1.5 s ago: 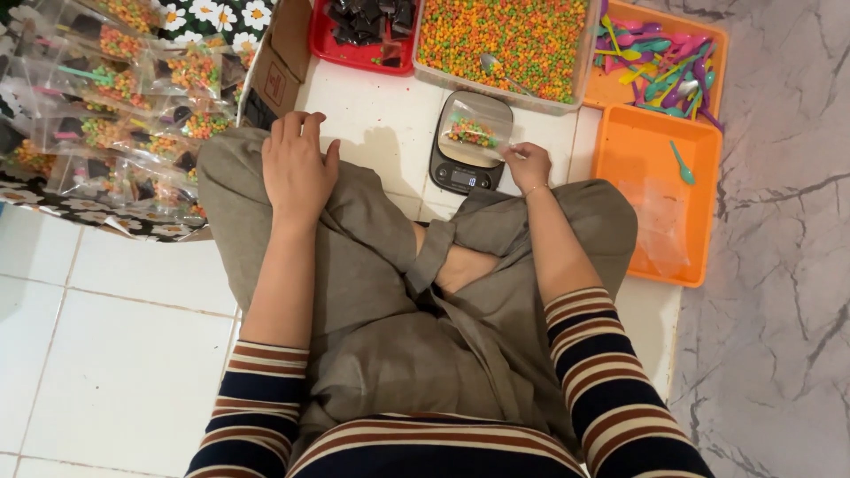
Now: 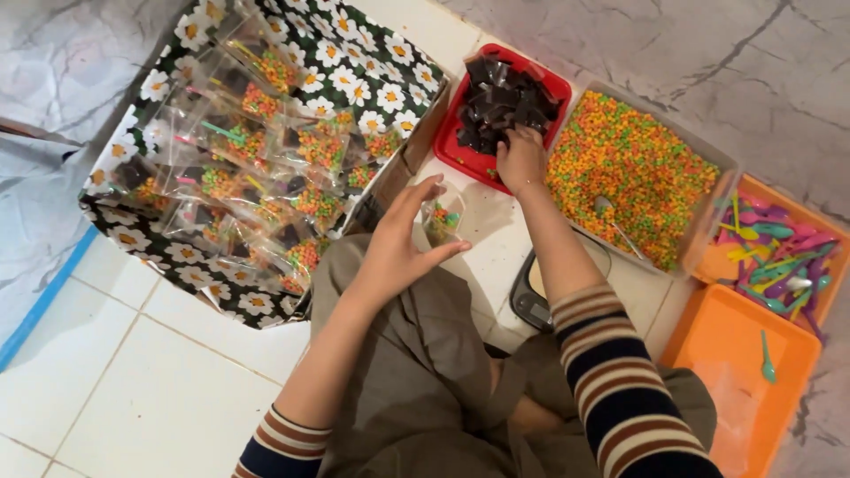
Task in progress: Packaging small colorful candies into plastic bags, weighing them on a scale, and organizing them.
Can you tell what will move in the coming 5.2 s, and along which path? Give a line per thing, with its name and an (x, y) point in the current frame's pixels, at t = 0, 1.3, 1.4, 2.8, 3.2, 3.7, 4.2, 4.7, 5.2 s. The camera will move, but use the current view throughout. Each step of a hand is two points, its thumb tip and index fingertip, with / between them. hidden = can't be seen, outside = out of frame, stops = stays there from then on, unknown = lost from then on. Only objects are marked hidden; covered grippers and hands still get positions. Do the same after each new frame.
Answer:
clear bag of candies: (442, 216) (484, 428) (483, 448) outside (465, 449) (395, 399) (246, 69) (263, 68) hidden
dark chocolate sachet: hidden (488, 420) (487, 438) (468, 473) (464, 444) (408, 388) (240, 50) (261, 55) hidden
left hand: (467, 248)/(440, 174) (481, 432)/(490, 421) (482, 457)/(486, 444) outside outside (389, 395)/(386, 383) (224, 67)/(213, 61) (243, 76)/(217, 59) (628, 358)/(658, 318)
right hand: (499, 143)/(506, 131) (503, 422)/(524, 413) (503, 441)/(524, 426) (482, 471)/(486, 467) (489, 445)/(496, 437) (477, 405)/(500, 374) (546, 411)/(558, 385) (549, 427)/(560, 405) outside/(627, 475)

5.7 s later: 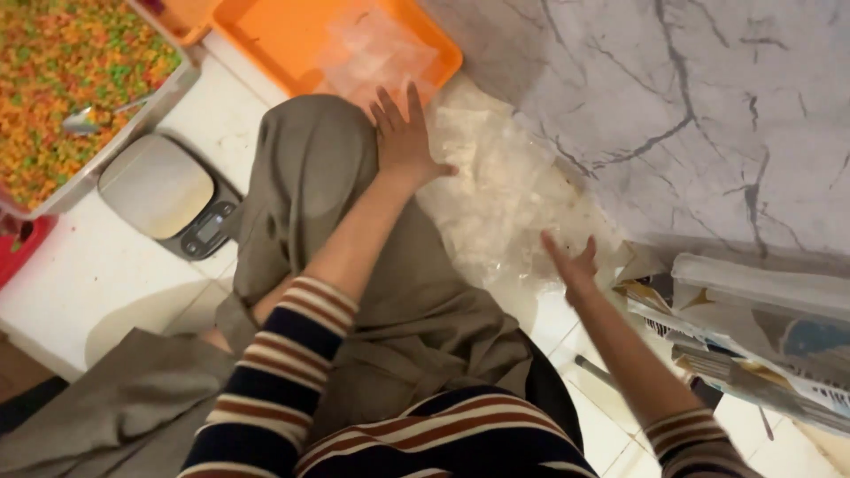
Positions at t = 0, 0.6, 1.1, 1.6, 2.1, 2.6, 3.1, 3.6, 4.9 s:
bunch of empty plastic bags: (491, 186) (491, 186) (474, 161) (483, 169) (384, 38) (339, 59) stops
loose empty plastic bags: hidden hidden (564, 203) (564, 203) (564, 203) (564, 203) (574, 215) (525, 169) (373, 41)
small clear plastic bag: hidden hidden hidden hidden (426, 145) (426, 145) (454, 160) (458, 167) (152, 177)
left hand: (454, 176)/(408, 85) (441, 206)/(442, 150) (450, 189)/(429, 135) (454, 185)/(431, 159) (354, 65)/(293, 34) (394, 100)/(392, 61) (418, 197)/(431, 182) (416, 180)/(421, 176) (254, 137)/(256, 123)
right hand: (539, 236)/(591, 237) (446, 191)/(506, 191) (473, 199)/(517, 208) (479, 203)/(516, 203) (417, 68)/(421, 42) (481, 109)/(481, 96) (545, 237)/(600, 215) (530, 195)/(543, 190) (359, 76)/(367, 56)

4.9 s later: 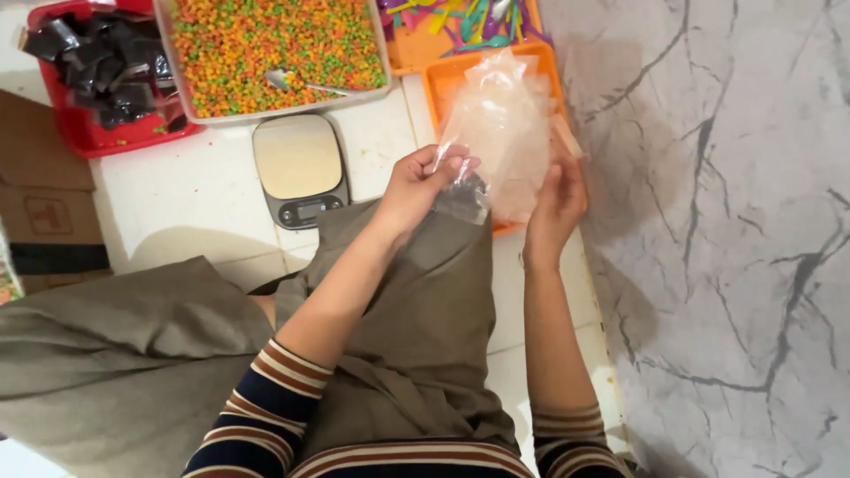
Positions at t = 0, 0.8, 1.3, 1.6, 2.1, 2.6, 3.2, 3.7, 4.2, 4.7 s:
small clear plastic bag: (458, 179) (207, 319) (200, 341) (209, 315) (295, 246) (324, 17) outside outside (187, 66) (128, 97)
pink plastic spoon: hidden hidden hidden hidden hidden hidden hidden outside (325, 105) (270, 141)
left hand: (459, 161)/(465, 150) (341, 236)/(345, 224) (354, 270)/(344, 263) (362, 265)/(351, 270) (386, 289)/(368, 164) (396, 124)/(375, 47) (386, 94)/(355, 27) (392, 101)/(350, 29) (378, 132)/(338, 56) (311, 147)/(272, 96)
right hand: (555, 167)/(565, 155) (334, 290)/(358, 231) (344, 295)/(343, 257) (361, 271)/(347, 235) (383, 211)/(385, 198) (455, 35)/(454, 28) (456, 25)/(460, 23) outside (334, 83)/(337, 84) (323, 89)/(317, 94)

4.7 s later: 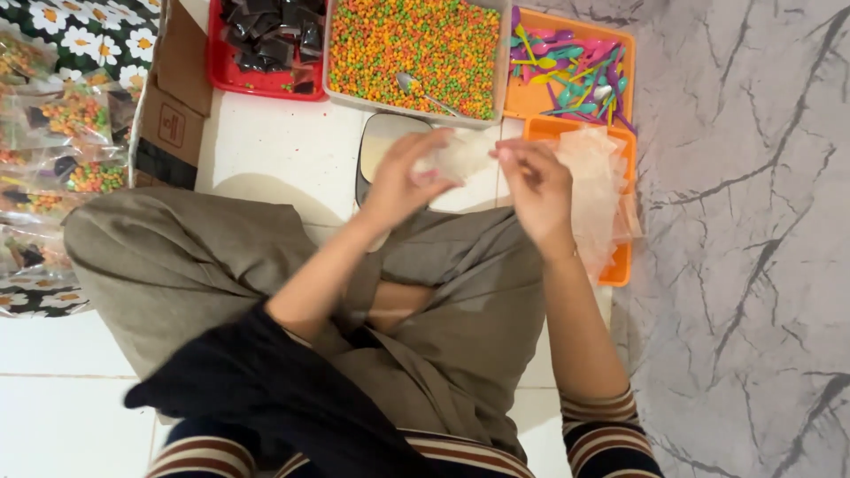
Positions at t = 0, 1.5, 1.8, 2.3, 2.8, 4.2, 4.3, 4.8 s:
small clear plastic bag: (458, 157) (341, 61) (360, 52) (377, 52) (367, 51) (371, 51) (373, 50) (383, 52)
pink plastic spoon: (432, 173) (334, 71) hidden hidden hidden (364, 64) (364, 63) hidden
metal spoon: (426, 96) (416, 78) outside outside (417, 77) (437, 71) (442, 41) outside
left hand: (460, 190)/(453, 139) (355, 52)/outside (373, 44)/outside (388, 41)/outside (385, 42)/outside (390, 44)/outside (390, 42)/outside (402, 48)/(362, 1)
right hand: (501, 153)/(493, 153) (440, 74)/(438, 78) outside outside (443, 71)/(437, 75) (469, 61)/(462, 62) (483, 28)/(477, 30) outside

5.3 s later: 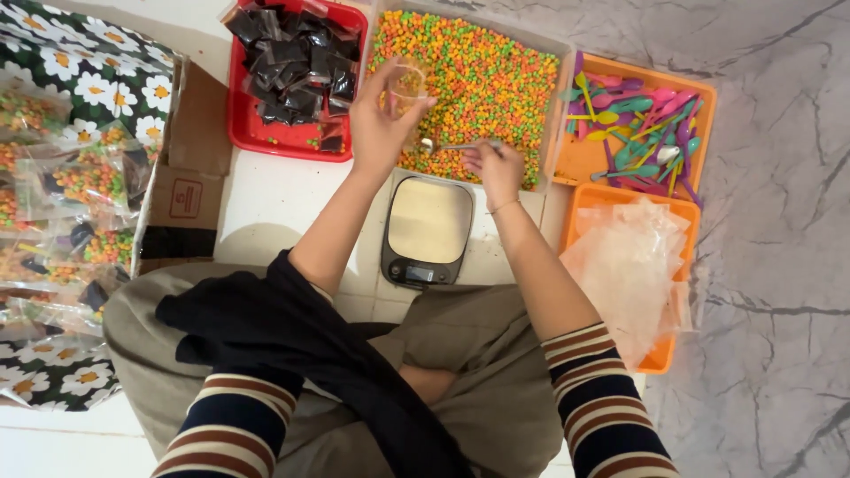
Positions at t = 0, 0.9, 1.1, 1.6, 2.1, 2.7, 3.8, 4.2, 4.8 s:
small clear plastic bag: (405, 86) (413, 124) (410, 156) (435, 222) (441, 210) (441, 210) (441, 210) (421, 220) (232, 144)
pink plastic spoon: hidden hidden hidden (427, 227) (444, 215) (444, 215) (444, 215) (416, 222) hidden
metal spoon: (456, 146) (503, 124) (492, 155) (473, 153) stops
left hand: (432, 104)/(400, 57) (443, 152)/(405, 96) (450, 190)/(408, 128) (448, 272)/(413, 206) (358, 343)/(351, 298) (349, 347)/(340, 307) (352, 340)/(343, 299) (373, 331)/(349, 265) (240, 172)/(195, 117)
right hand: (484, 145)/(475, 143) (538, 134)/(532, 131) (506, 157)/(509, 157) (444, 246)/(445, 241) (483, 222)/(499, 205) (495, 245)/(497, 232) (480, 216)/(504, 208) (449, 221)/(454, 218) (332, 124)/(325, 120)

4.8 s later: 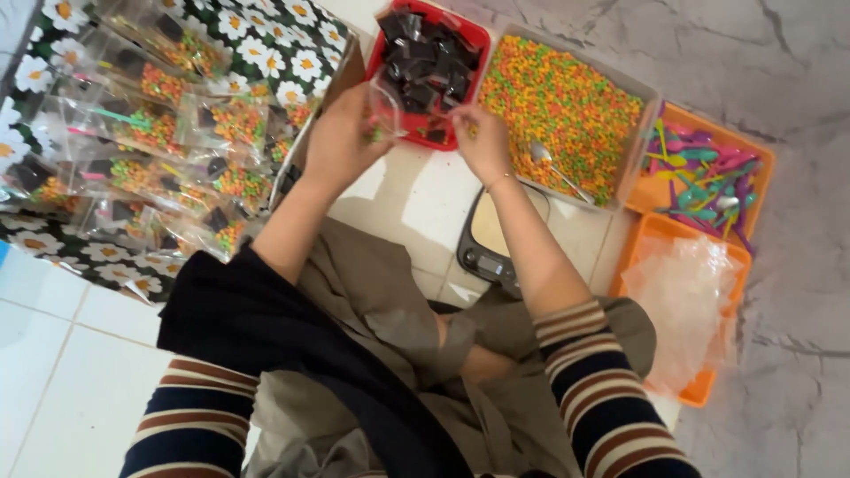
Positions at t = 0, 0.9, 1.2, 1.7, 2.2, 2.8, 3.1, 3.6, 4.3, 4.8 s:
small clear plastic bag: (382, 117) (374, 106) (404, 133) (478, 320) (498, 460) outside outside outside outside (376, 395)
pink plastic spoon: hidden hidden (397, 145) (438, 279) (495, 469) outside outside outside outside (374, 393)
dark chocolate sachet: hidden (442, 81) (410, 122) (491, 331) (505, 472) outside outside outside outside (372, 408)
left hand: (385, 139)/(374, 85) (401, 132)/(362, 74) (409, 163)/(400, 107) (496, 354)/(493, 289) (508, 458)/(509, 436) outside outside outside outside (351, 409)/(351, 405)
right hand: (458, 121)/(453, 117) (432, 90)/(433, 64) (389, 161)/(407, 142) (503, 339)/(507, 325) (524, 472)/(540, 459) outside outside outside outside (407, 419)/(414, 380)

